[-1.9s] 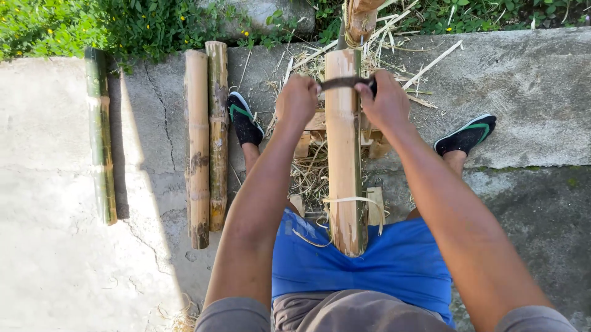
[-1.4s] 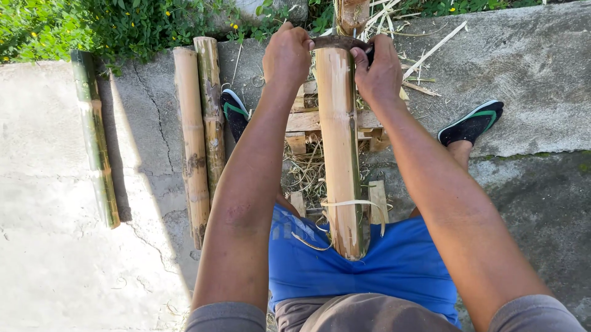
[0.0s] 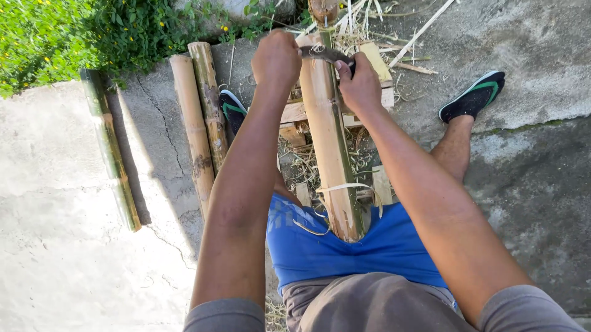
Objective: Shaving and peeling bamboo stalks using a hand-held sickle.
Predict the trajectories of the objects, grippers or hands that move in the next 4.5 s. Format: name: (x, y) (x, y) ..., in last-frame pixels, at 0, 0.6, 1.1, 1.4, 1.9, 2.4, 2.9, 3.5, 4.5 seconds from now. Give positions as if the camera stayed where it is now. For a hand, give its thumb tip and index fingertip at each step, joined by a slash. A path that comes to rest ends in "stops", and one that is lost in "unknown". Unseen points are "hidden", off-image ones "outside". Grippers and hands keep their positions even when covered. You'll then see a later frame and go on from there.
curved sickle with dark handle: (332, 55) (338, 97) (340, 89) (336, 84) (338, 78) (349, 157) (336, 94) (349, 221) (344, 153)
left hand: (299, 50)/(294, 50) (300, 99)/(301, 97) (296, 81)/(294, 86) (302, 75)/(300, 81) (297, 76)/(293, 85) (317, 161)/(316, 167) (309, 89)/(305, 87) (329, 231)/(329, 231) (319, 153)/(316, 154)
right hand: (338, 62)/(350, 69) (344, 106)/(353, 112) (343, 93)/(351, 99) (344, 88)/(350, 95) (344, 94)/(348, 102) (356, 163)/(364, 161) (342, 102)/(346, 108) (358, 224)/(361, 216) (350, 157)/(359, 156)

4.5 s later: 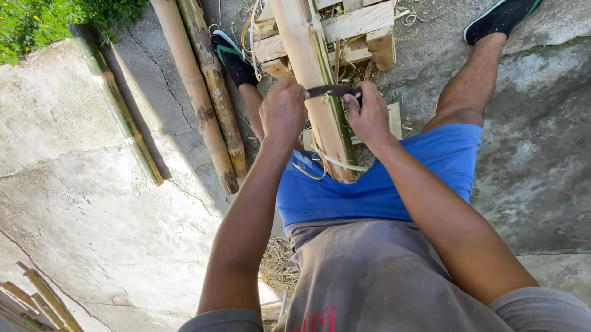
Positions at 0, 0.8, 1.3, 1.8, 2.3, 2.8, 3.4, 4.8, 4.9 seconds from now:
curved sickle with dark handle: (338, 90) (324, 21) (326, 27) (335, 74) (327, 46) (345, 167) (312, 9) (313, 15) outside
left hand: (306, 92)/(303, 94) (289, 14)/(284, 15) (290, 26)/(283, 28) (306, 72)/(301, 74) (296, 44)/(290, 45) (320, 172)/(319, 173) outside (279, 18)/(274, 20) outside
right hand: (346, 95)/(359, 92) (331, 31)/(342, 37) (335, 38)/(341, 43) (343, 85)/(352, 82) (337, 53)/(348, 54) (354, 163)/(363, 157) (322, 19)/(332, 28) (326, 22)/(340, 23) outside

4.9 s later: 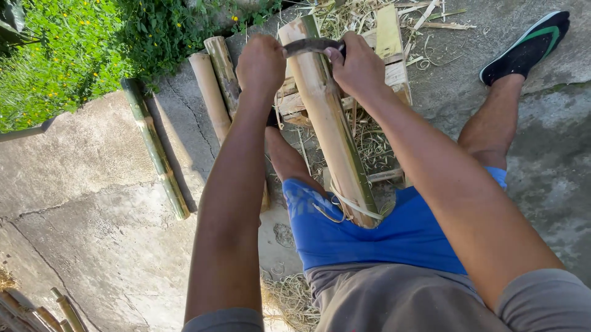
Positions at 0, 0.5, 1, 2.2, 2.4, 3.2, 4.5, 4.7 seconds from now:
curved sickle with dark handle: (319, 43) (324, 48) (357, 171) (359, 176) (361, 195) (344, 101) (360, 171) (360, 203)
left hand: (283, 48)/(278, 50) (287, 49)/(284, 49) (328, 176)/(325, 180) (331, 181)/(329, 184) (339, 207)/(335, 209) (316, 98)/(307, 100) (336, 176)/(331, 179) (339, 214)/(336, 215)
right hand: (328, 53)/(342, 55) (332, 56)/(346, 58) (368, 178)/(377, 170) (369, 179)/(378, 171) (372, 201)/(377, 191) (353, 105)/(359, 107) (367, 176)/(372, 170) (371, 202)/(374, 196)

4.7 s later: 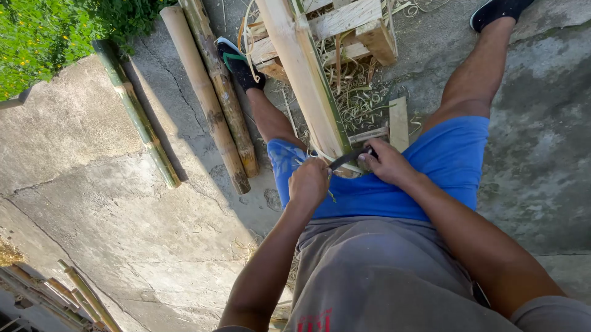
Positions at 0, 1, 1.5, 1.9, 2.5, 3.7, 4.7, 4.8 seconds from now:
curved sickle with dark handle: (350, 156) (326, 54) (357, 165) (331, 81) (345, 131) (345, 163) (327, 76) (328, 75)
left hand: (327, 166)/(325, 167) (295, 59)/(290, 62) (337, 180)/(333, 180) (300, 91)/(296, 92) (317, 141)/(314, 142) (321, 178)/(318, 177) (297, 88)/(294, 86) (297, 90)/(294, 87)
right hand: (361, 155)/(365, 149) (334, 60)/(340, 59) (367, 161)/(368, 155) (340, 83)/(350, 78) (353, 132)/(361, 125) (359, 165)/(367, 157) (336, 76)/(347, 73) (337, 77)/(348, 75)

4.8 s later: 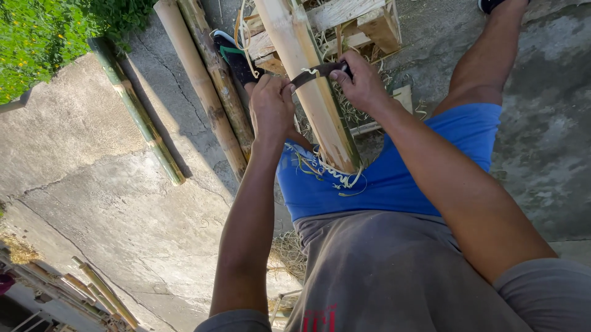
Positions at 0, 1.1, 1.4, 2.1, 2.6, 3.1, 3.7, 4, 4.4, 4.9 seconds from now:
curved sickle with dark handle: (322, 70) (324, 23) (323, 23) (361, 157) (429, 41) (402, 26) (343, 6) (332, 0) outside outside
partly peeled bamboo stalk with green stripe: (305, 65) (305, 65) (305, 65) (305, 65) (305, 45) (340, 60) (342, 52) (334, 44) (317, 53) (317, 53)
left hand: (291, 86)/(288, 83) (293, 13)/(288, 11) (290, 5)/(287, 1) (341, 176)/(340, 174) (343, 78)/(287, 73) (351, 110)/(338, 83) (358, 90)/(340, 73) (350, 84)/(326, 69) (321, 55)/(282, 32) outside
right hand: (331, 72)/(342, 69) (328, 35)/(329, 35) (329, 32)/(328, 36) (372, 154)/(373, 145) (428, 71)/(417, 82) (413, 60)/(405, 72) (372, 21)/(379, 25) (359, 24)/(368, 23) outside outside

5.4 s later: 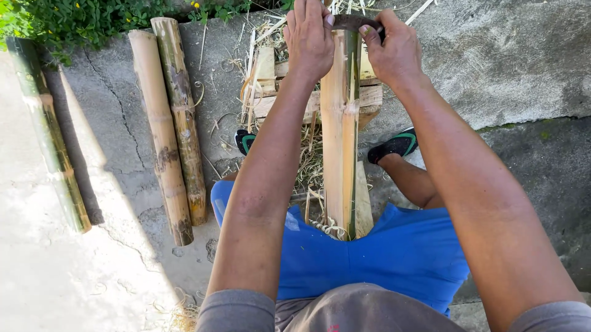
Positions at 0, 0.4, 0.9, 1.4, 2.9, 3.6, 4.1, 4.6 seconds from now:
curved sickle with dark handle: (358, 22) (357, 28) (352, 109) (349, 177) (342, 25) (341, 27) (348, 92) (340, 58)
left hand: (330, 17)/(325, 10) (330, 21)/(326, 19) (329, 107)/(324, 104) (329, 180)/(324, 177) (318, 28)/(305, 22) (314, 25)/(308, 31) (315, 93)/(312, 100) (310, 57)/(306, 67)
right hand: (363, 27)/(375, 29) (363, 36)/(374, 39) (357, 112)/(371, 112) (357, 183)/(367, 178) (361, 34)/(373, 39) (357, 38)/(370, 45) (360, 99)/(377, 106) (356, 65)/(370, 71)

